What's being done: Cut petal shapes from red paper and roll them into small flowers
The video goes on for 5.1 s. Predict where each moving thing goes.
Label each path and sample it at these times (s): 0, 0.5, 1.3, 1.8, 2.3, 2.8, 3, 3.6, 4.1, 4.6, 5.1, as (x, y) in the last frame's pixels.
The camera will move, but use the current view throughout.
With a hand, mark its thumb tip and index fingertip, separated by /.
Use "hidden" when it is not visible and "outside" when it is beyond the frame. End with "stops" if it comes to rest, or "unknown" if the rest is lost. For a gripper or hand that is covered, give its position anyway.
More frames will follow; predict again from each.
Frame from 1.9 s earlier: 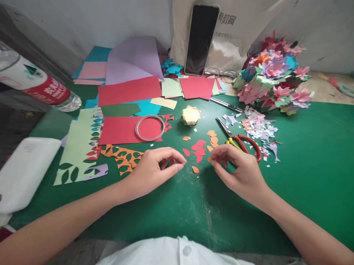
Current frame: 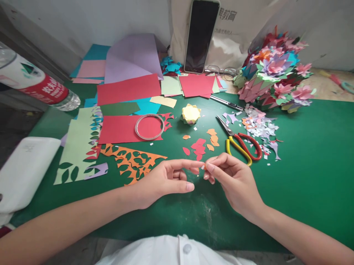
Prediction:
orange paper petal: (204, 168) (203, 165) (201, 169) hidden hidden hidden hidden hidden hidden (191, 184) (191, 183)
left hand: (195, 188)/(205, 167) (195, 189)/(204, 160) (193, 187)/(205, 168) (195, 176)/(191, 179) (193, 176)/(190, 181) (187, 179)/(189, 186) (188, 178)/(189, 183) (188, 181)/(188, 186) (188, 181)/(188, 186) (187, 181)/(189, 191) (187, 178)/(187, 188)
right hand: (207, 166)/(210, 169) (204, 167)/(209, 167) (203, 166)/(203, 172) (196, 176)/(196, 181) (192, 181)/(194, 183) (196, 179)/(194, 182) (198, 181)/(195, 183) (197, 183)/(193, 185) (198, 182)/(193, 186) (195, 184)/(194, 191) (195, 183)/(194, 190)

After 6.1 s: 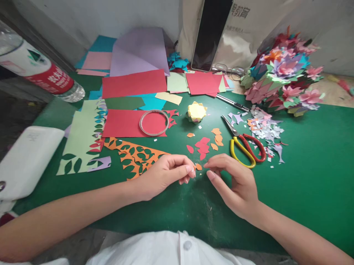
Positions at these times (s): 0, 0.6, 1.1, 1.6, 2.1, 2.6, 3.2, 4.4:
orange paper petal: hidden hidden (194, 167) (193, 163) (195, 155) (207, 161) (206, 161) (201, 180)
left hand: (194, 167)/(191, 180) (193, 178)/(195, 185) (190, 173)/(197, 178) (187, 171)/(195, 175) (189, 172)/(204, 162) (199, 202)/(223, 165) (198, 205)/(221, 165) (195, 184)/(201, 184)
right hand: (210, 172)/(205, 170) (203, 179)/(201, 180) (226, 154)/(226, 157) (269, 131)/(269, 136) (233, 143)/(234, 145) (209, 168)/(203, 170) (210, 167)/(205, 173) (204, 184)/(206, 190)

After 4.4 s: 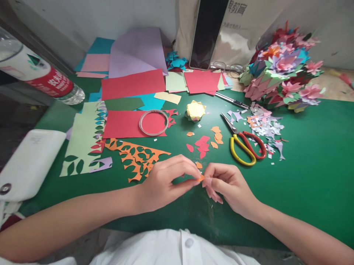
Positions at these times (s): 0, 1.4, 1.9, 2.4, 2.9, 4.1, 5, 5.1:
left hand: (195, 182)/(201, 182) (193, 180)/(198, 173) (193, 179)/(196, 176) (194, 177)/(195, 174) (195, 177)/(195, 175) (200, 177)/(194, 172) stops
right hand: (204, 182)/(207, 188) (208, 181)/(202, 186) (204, 182)/(201, 186) (204, 182)/(198, 184) (204, 179)/(200, 180) (208, 183)/(204, 182) (203, 178)/(201, 178) (204, 179)/(201, 178)

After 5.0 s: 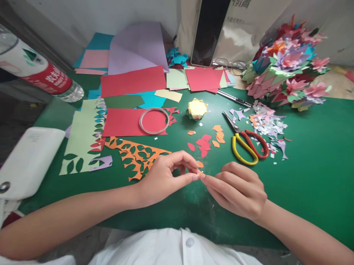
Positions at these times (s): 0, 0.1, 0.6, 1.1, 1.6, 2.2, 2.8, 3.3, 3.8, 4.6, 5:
orange paper petal: (200, 173) (200, 172) (201, 174) (202, 175) (202, 177) (203, 176) (203, 179) (201, 180) (209, 177) (214, 156) (213, 159)
left hand: (200, 175)/(196, 172) (200, 175)/(196, 171) (201, 175)/(197, 174) (202, 180)/(196, 177) (202, 179)/(197, 176) (200, 178)/(199, 177) (196, 180)/(197, 179) (197, 179)/(196, 180) (194, 174)/(201, 163) (202, 163)/(202, 163) (199, 162)/(203, 167)
right hand: (205, 178)/(203, 177) (206, 179)/(203, 177) (205, 178)/(203, 178) (206, 179)/(204, 180) (208, 179)/(205, 184) (209, 178)/(205, 183) (206, 181)/(204, 181) (207, 182)/(204, 186) (215, 178)/(212, 184) (221, 157)/(219, 161) (220, 160)/(217, 165)

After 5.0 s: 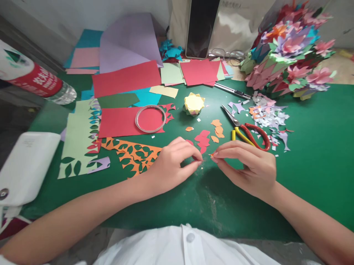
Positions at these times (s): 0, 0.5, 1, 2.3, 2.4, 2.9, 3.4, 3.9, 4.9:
orange paper petal: (212, 155) (209, 171) (206, 173) (204, 167) (204, 167) (204, 167) (206, 173) stops
orange paper petal: (200, 163) (202, 158) (201, 161) (202, 162) (202, 162) (202, 164) (203, 171) stops
left hand: (198, 159)/(201, 164) (204, 163)/(199, 163) (203, 163)/(202, 160) (200, 164)/(203, 164) (199, 165)/(204, 163) (203, 170)/(204, 167) (206, 179)/(205, 169) (206, 176)/(205, 168) (205, 176)/(203, 173)
right hand: (218, 156)/(215, 161) (213, 172)/(211, 177) (212, 172)/(209, 179) (209, 168)/(205, 170) (208, 170)/(205, 170) (210, 170)/(205, 172) (212, 172)/(207, 179) (209, 173)/(205, 176) (208, 172)/(204, 176)

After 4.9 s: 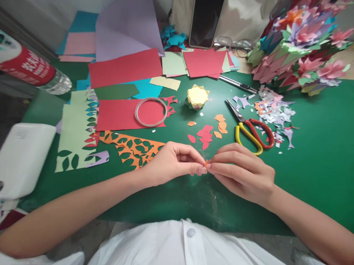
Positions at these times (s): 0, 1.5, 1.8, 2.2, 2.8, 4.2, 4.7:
orange paper petal: (207, 166) (209, 181) (210, 181) (209, 179) (209, 184) (212, 180) (211, 170)
orange paper petal: (206, 165) (208, 178) (209, 179) (208, 177) (208, 182) (208, 177) (209, 169)
left hand: (208, 172)/(206, 169) (207, 186)/(206, 184) (208, 187)/(207, 184) (207, 187)/(206, 182) (206, 190)/(205, 186) (206, 185)/(204, 182) (207, 175)/(208, 172)
right hand: (211, 168)/(207, 172) (215, 181)/(211, 183) (216, 183)/(212, 188) (217, 179)/(212, 183) (217, 188)/(212, 192) (210, 186)/(211, 183) (214, 170)/(213, 178)

